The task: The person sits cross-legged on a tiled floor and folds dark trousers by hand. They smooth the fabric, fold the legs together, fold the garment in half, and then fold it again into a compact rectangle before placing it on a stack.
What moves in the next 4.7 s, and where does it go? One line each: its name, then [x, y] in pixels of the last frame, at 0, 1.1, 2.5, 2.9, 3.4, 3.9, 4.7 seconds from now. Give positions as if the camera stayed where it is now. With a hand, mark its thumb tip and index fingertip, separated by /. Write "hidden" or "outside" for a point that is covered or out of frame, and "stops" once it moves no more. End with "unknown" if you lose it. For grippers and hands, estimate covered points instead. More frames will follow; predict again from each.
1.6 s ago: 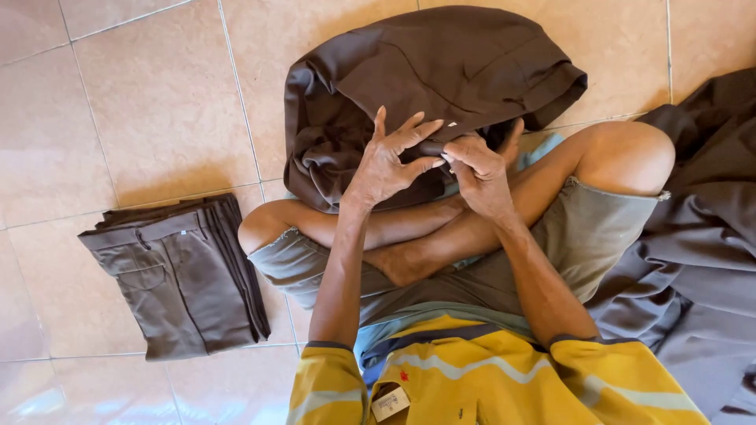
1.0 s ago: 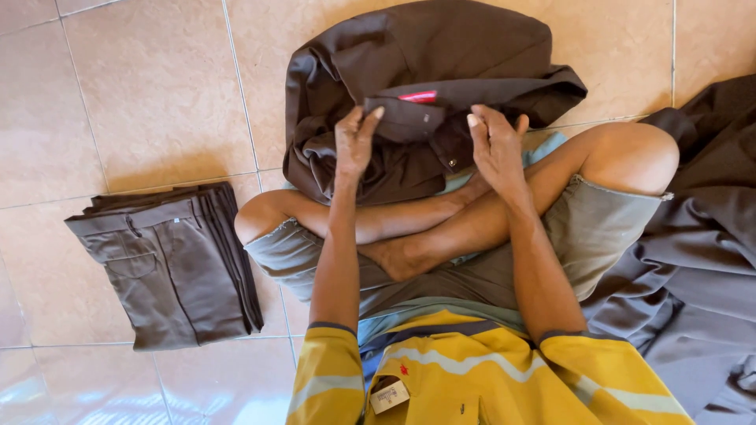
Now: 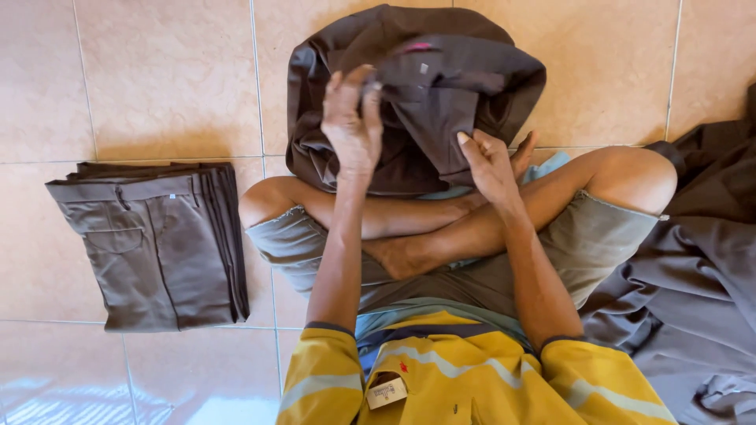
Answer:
dark brown trousers: [411, 100] [428, 82] [423, 69] [426, 63] [421, 65] [408, 67] [437, 76]
left hand: [372, 83]/[369, 70] [472, 123]/[485, 117] [228, 132]/[221, 136] [224, 140]/[222, 144] [224, 148]/[232, 160] [221, 152]/[227, 157] [221, 153]/[227, 160]
right hand: [461, 135]/[485, 155] [478, 148]/[480, 136] [436, 154]/[434, 120] [508, 109]/[526, 119] [475, 42]/outside [482, 112]/[484, 96] [573, 34]/[567, 45]

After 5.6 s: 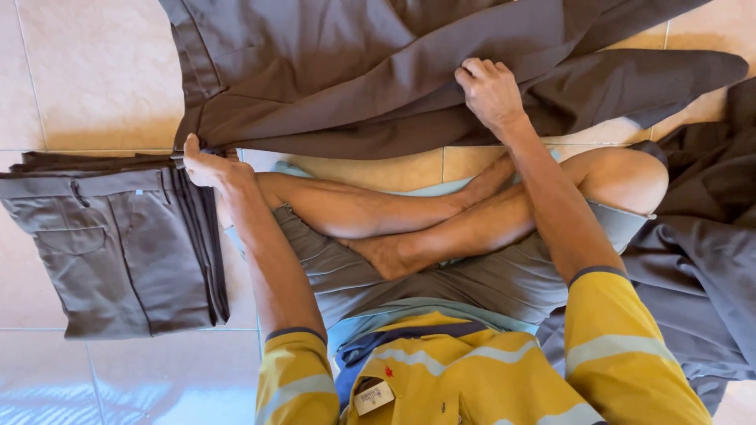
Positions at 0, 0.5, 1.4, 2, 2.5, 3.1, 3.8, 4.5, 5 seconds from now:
dark brown trousers: [431, 73] [426, 82] [424, 69] [421, 68] [427, 83] [422, 68] [446, 61] [368, 101] [354, 39]
left hand: [193, 137]/[193, 140] [191, 133]/[193, 142] [199, 138]/[194, 143] [196, 139]/[191, 154] [196, 140]/[194, 153] [197, 140]/[193, 147] [451, 116]/[412, 76] [209, 63]/[205, 26] [140, 12]/outside
right hand: [475, 79]/[463, 76] [475, 129]/[472, 128] [522, 100]/[515, 98] [520, 107]/[518, 95] [494, 125]/[492, 112] [526, 99]/[523, 94] [520, 73]/[513, 79] [492, 96]/[490, 83] [577, 35]/[576, 7]

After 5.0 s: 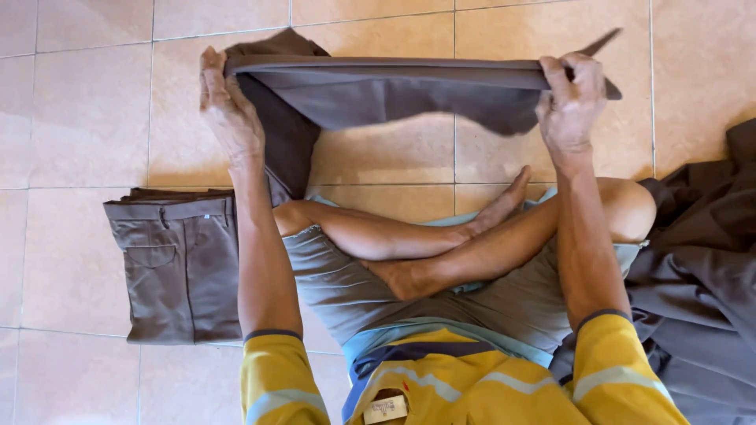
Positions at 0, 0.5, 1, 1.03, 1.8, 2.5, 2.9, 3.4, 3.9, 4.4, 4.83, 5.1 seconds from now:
dark brown trousers: [372, 92] [389, 112] [385, 111] [386, 111] [379, 115] [383, 118] [380, 118] [377, 116] [364, 119] [400, 119] [374, 116] [365, 115]
left hand: [230, 78]/[225, 55] [291, 182]/[287, 174] [359, 175]/[348, 151] [362, 174]/[353, 151] [368, 176]/[369, 174] [382, 175]/[377, 167] [376, 175]/[368, 152] [375, 176]/[367, 152] [377, 175]/[369, 151] [383, 177]/[376, 159] stops
right hand: [553, 85]/[546, 64] [489, 149]/[491, 143] [526, 132]/[539, 128] [526, 133]/[538, 130] [529, 143]/[534, 143] [537, 125]/[550, 131] [532, 131]/[538, 136] [528, 112]/[530, 105] [491, 130]/[500, 129] [552, 137]/[576, 112] [481, 117]/[472, 107] [498, 116]/[517, 116]

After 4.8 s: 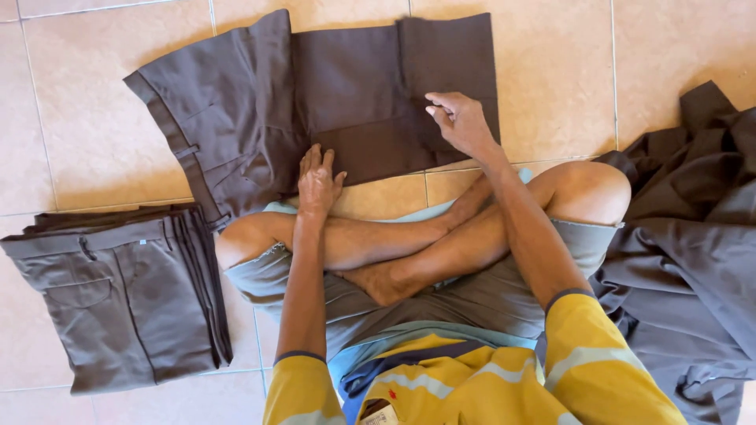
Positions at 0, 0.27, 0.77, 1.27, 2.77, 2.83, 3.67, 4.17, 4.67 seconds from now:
dark brown trousers: [325, 109] [314, 106] [378, 104] [373, 100] [348, 101] [346, 98] [356, 101] [394, 104] [331, 116]
left hand: [344, 175]/[331, 151] [343, 174]/[331, 152] [347, 172]/[334, 154] [347, 176]/[334, 156] [356, 135]/[345, 131] [377, 133]/[356, 130] [363, 140]/[355, 142] [402, 161]/[398, 150] [374, 175]/[381, 162]
right hand: [444, 103]/[433, 93] [461, 99]/[480, 96] [484, 101]/[518, 86] [468, 106]/[491, 97] [510, 78]/[524, 93] [514, 76]/[526, 93] [507, 92]/[524, 94] [560, 60]/[574, 66] [280, 81]/[280, 68]

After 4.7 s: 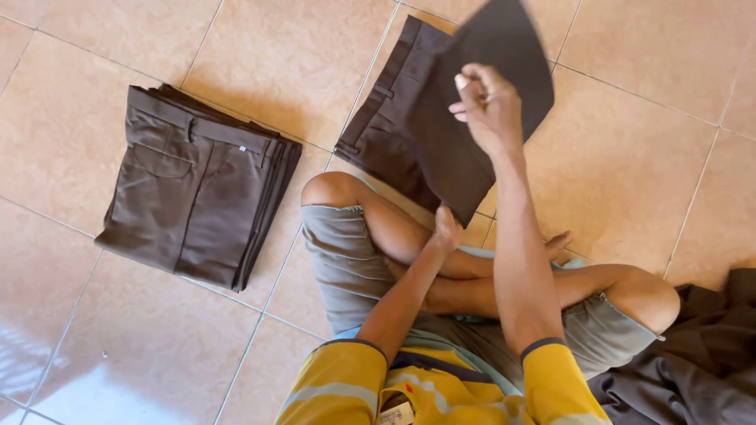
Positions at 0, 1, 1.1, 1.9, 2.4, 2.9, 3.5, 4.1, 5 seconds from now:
dark brown trousers: [455, 130] [466, 133] [465, 129] [470, 133] [486, 50] [454, 129] [472, 120] [473, 124] [493, 122]
left hand: [449, 197]/[457, 191] [430, 180]/[412, 145] [432, 175]/[411, 142] [413, 132]/[409, 118] [489, 65]/[524, 48] [448, 216]/[450, 196] [378, 148]/[370, 144] [381, 153]/[370, 145] [431, 162]/[430, 151]
right hand: [458, 80]/[459, 72] [496, 185]/[528, 174] [475, 183]/[500, 170] [469, 184]/[499, 170] [511, 180]/[488, 178] [459, 198]/[467, 201] [498, 182]/[516, 190] [509, 186]/[521, 195] [482, 192]/[494, 168]

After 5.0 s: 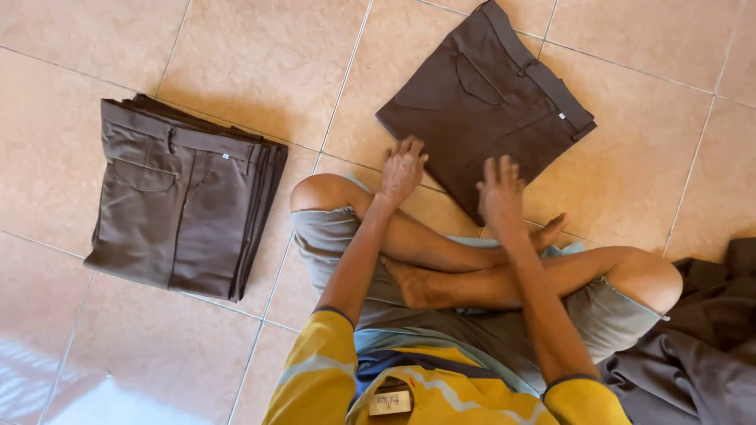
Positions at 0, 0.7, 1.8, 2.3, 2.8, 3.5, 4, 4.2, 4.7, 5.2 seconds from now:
dark brown trousers: [487, 112] [489, 113] [439, 125] [446, 130] [459, 122] [461, 130] stops
left hand: [425, 158]/[423, 146] [401, 146]/[378, 126] [397, 151]/[378, 129] [403, 148]/[373, 127] [440, 166]/[396, 132] [434, 168]/[396, 132] [424, 158]/[387, 123] [424, 158]/[388, 124] [397, 149]/[366, 131] [391, 143]/[366, 139]
right hand: [480, 186]/[491, 160] [473, 236]/[466, 198] [489, 200]/[500, 202] [486, 183]/[508, 180] [467, 180]/[501, 157] [465, 183]/[494, 160] [508, 166]/[538, 172] [503, 169]/[525, 175] [498, 166]/[529, 173] [508, 162]/[530, 175]

